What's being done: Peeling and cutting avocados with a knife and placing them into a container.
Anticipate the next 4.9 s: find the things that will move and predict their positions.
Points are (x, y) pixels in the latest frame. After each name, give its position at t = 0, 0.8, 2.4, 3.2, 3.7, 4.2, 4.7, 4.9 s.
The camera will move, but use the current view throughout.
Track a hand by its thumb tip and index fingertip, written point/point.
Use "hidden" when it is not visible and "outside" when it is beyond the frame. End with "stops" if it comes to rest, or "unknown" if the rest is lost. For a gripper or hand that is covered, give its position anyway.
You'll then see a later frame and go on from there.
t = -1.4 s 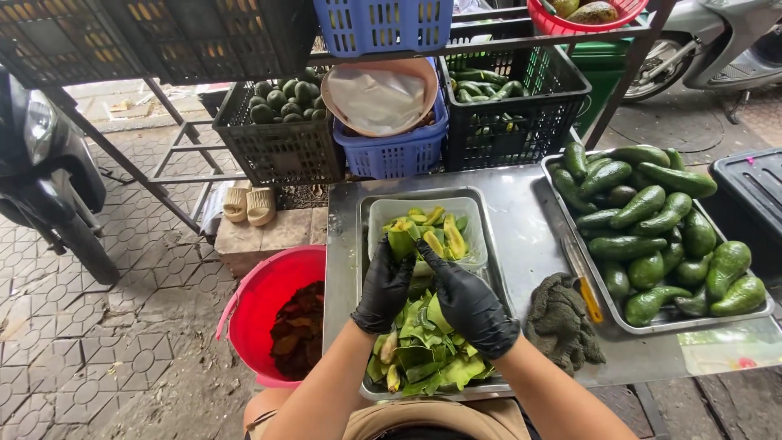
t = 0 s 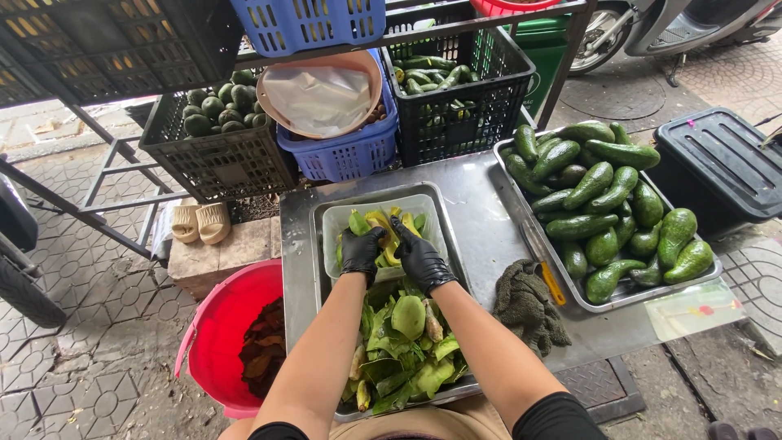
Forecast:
yellow-handled knife: hidden (397, 206) hidden (557, 246) (487, 300) (417, 355) (405, 330) (412, 321)
peeled avocado piece: (362, 225) (364, 203) hidden hidden hidden hidden hidden hidden
long green avocado: (615, 192) (615, 192) (612, 180) (551, 196) (368, 309) (355, 339) (356, 341) (344, 352)
left hand: (382, 228)/(367, 224) (374, 213)/(373, 206) (357, 346)/(350, 316) (414, 300)/(410, 275) (387, 316)/(382, 296) (383, 342)/(373, 320) (381, 340)/(375, 310) (377, 331)/(381, 311)
right hand: (401, 248)/(391, 220) (383, 221)/(391, 204) (580, 200)/(596, 199) (538, 238)/(535, 239) (434, 331)/(418, 305) (400, 327)/(392, 318) (402, 311)/(397, 322) (411, 297)/(414, 318)

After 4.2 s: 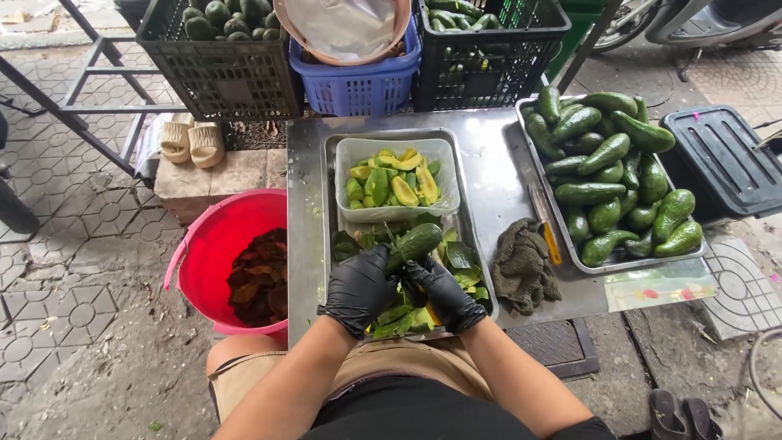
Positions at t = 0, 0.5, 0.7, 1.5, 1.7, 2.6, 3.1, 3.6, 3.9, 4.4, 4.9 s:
yellow-handled knife: (422, 293) (413, 269) (421, 261) (421, 267) (422, 267) (414, 260) (406, 269) (407, 274) stops
long green avocado: (409, 247) (405, 249) (391, 258) (389, 251) (397, 254) (372, 242) (365, 237) (371, 235) (374, 236) stops
left hand: (394, 275)/(386, 254) (391, 275)/(388, 245) (388, 265)/(393, 248) (391, 257)/(380, 235) (396, 263)/(386, 239) (378, 259)/(373, 235) (366, 249)/(360, 228) (354, 234)/(365, 222) (358, 236)/(366, 222) (373, 245)/(377, 225) (370, 247)/(371, 228)
right hand: (409, 265)/(401, 256) (412, 251)/(406, 261) (422, 240)/(424, 259) (421, 260)/(413, 245) (426, 252)/(417, 265) (425, 277)/(413, 243) (435, 295)/(401, 258) (427, 300)/(413, 267) (429, 299)/(411, 267) (422, 287)/(412, 257) (420, 293)/(412, 260)

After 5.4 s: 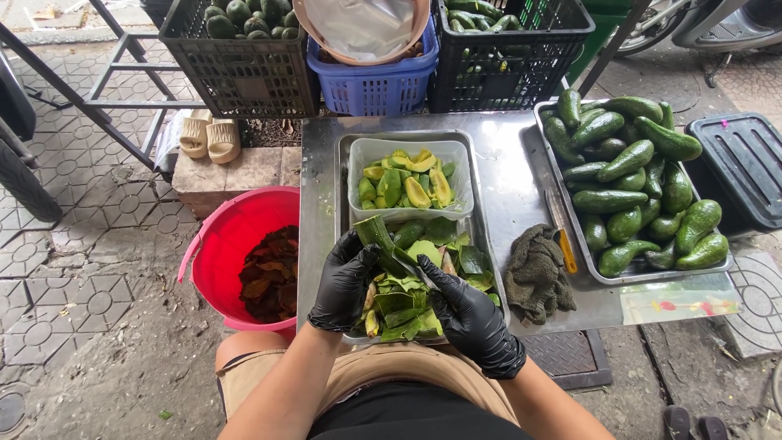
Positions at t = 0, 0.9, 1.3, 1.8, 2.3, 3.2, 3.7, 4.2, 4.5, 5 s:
yellow-handled knife: (422, 274) (422, 277) (422, 289) (422, 304) (424, 288) (428, 264) (425, 255) (408, 267) (402, 278) (403, 270)
long green avocado: (381, 243) (391, 245) (392, 246) (396, 247) (398, 249) (389, 241) (373, 238) stops
left hand: (373, 249)/(373, 229) (385, 253)/(382, 232) (381, 253)/(381, 234) (382, 254)/(385, 235) (387, 257)/(387, 235) (390, 251)/(393, 233) (384, 242)/(382, 225) (359, 233)/(369, 225) (360, 234)/(371, 221) (350, 228)/(378, 220)
right hand: (431, 298)/(422, 263) (424, 296)/(420, 262) (426, 287)/(417, 258) (419, 276)/(412, 249) (420, 273)/(417, 236) (431, 253)/(421, 243) (416, 258)/(421, 231) (412, 287)/(401, 255) stops

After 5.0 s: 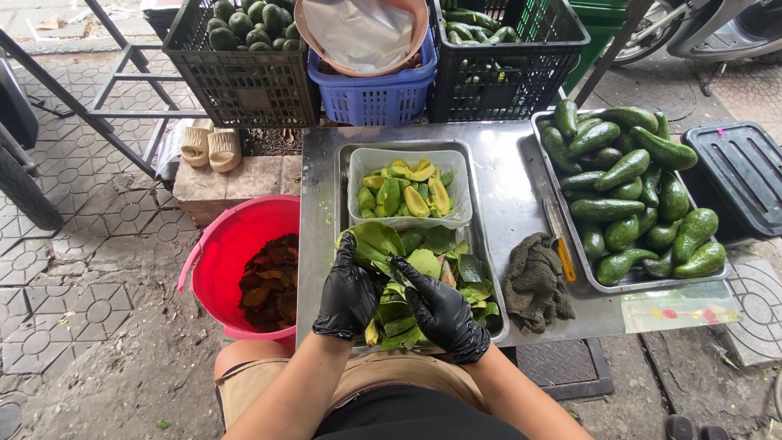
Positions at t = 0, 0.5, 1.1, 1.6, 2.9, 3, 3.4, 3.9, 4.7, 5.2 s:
yellow-handled knife: (401, 279) (405, 275) (426, 265) (415, 265) (452, 263) (452, 260) (433, 254) (403, 259) stops
long green avocado: (367, 247) (370, 250) (389, 257) (377, 255) (384, 251) (378, 248) (370, 241) stops
left hand: (348, 237)/(376, 229) (353, 242)/(379, 234) (370, 249)/(389, 242) (384, 252)/(384, 243) (375, 259)/(388, 246) (366, 255)/(384, 244) (367, 245)/(371, 224) (374, 253)/(373, 229) (379, 256)/(382, 235) (378, 252)/(374, 234)
right hand: (410, 293)/(400, 262) (411, 290)/(404, 261) (396, 278)/(418, 236) (398, 273)/(393, 259) (433, 258)/(436, 250) (435, 258)/(436, 252) (429, 265)/(430, 243) (410, 279)/(404, 251) stops

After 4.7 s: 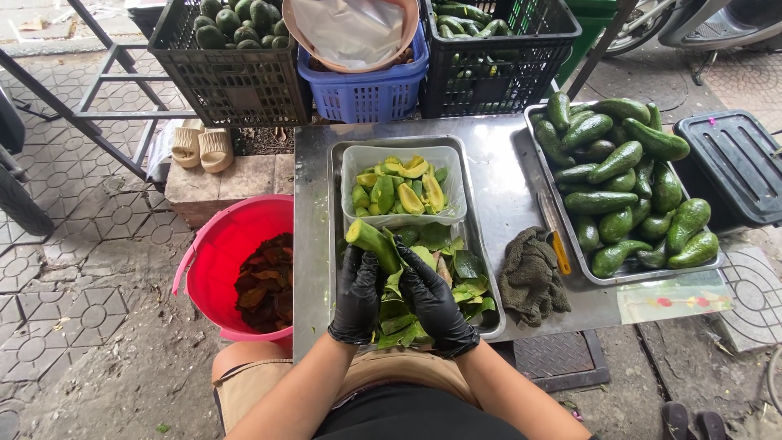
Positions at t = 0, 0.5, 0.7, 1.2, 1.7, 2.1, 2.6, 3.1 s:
yellow-handled knife: (401, 257) (401, 262) (407, 274) (433, 280) (409, 224) (411, 220) (413, 215) (417, 221)
long green avocado: (373, 244) (369, 240) (368, 240) (354, 233) (391, 216) (389, 185) (388, 190) (397, 181)
left hand: (373, 255)/(377, 234) (373, 251)/(368, 232) (370, 248)/(367, 229) (344, 233)/(359, 218) (387, 230)/(388, 208) (387, 193)/(387, 180) (382, 190)/(385, 179) (389, 175)/(392, 162)
right hand: (405, 280)/(398, 253) (403, 275)/(396, 251) (407, 267)/(401, 245) (429, 264)/(421, 248) (406, 226)/(398, 208) (417, 195)/(420, 170) (404, 194)/(400, 182) (405, 190)/(405, 175)

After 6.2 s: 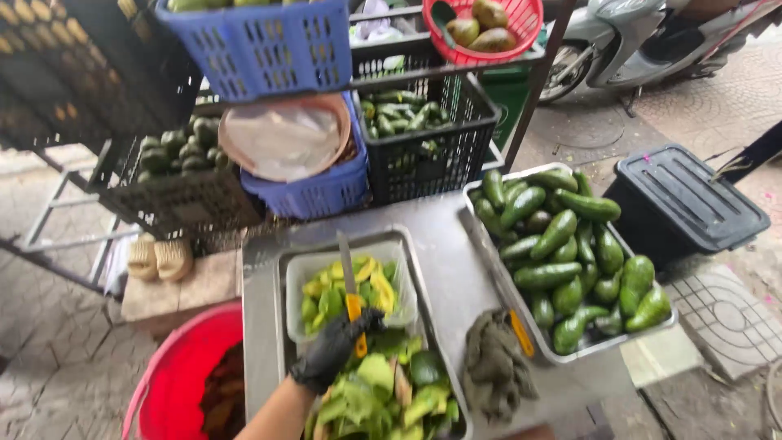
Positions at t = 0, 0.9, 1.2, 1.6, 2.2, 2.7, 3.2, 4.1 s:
yellow-handled knife: (352, 296) (444, 386) (450, 406) (452, 407) (391, 401) (395, 400) (396, 395) (364, 402)
rounded unpeeled avocado half: (365, 350) (365, 350) (365, 350) (361, 346) (354, 384) (341, 388) (333, 374) (327, 398)
left hand: (366, 320)/(379, 317) (379, 434)/(374, 408) (367, 358)/(354, 350) (362, 357)/(352, 337) (349, 386)/(363, 366) (337, 391)/(346, 371) (325, 385)/(332, 355) (341, 416)/(333, 375)

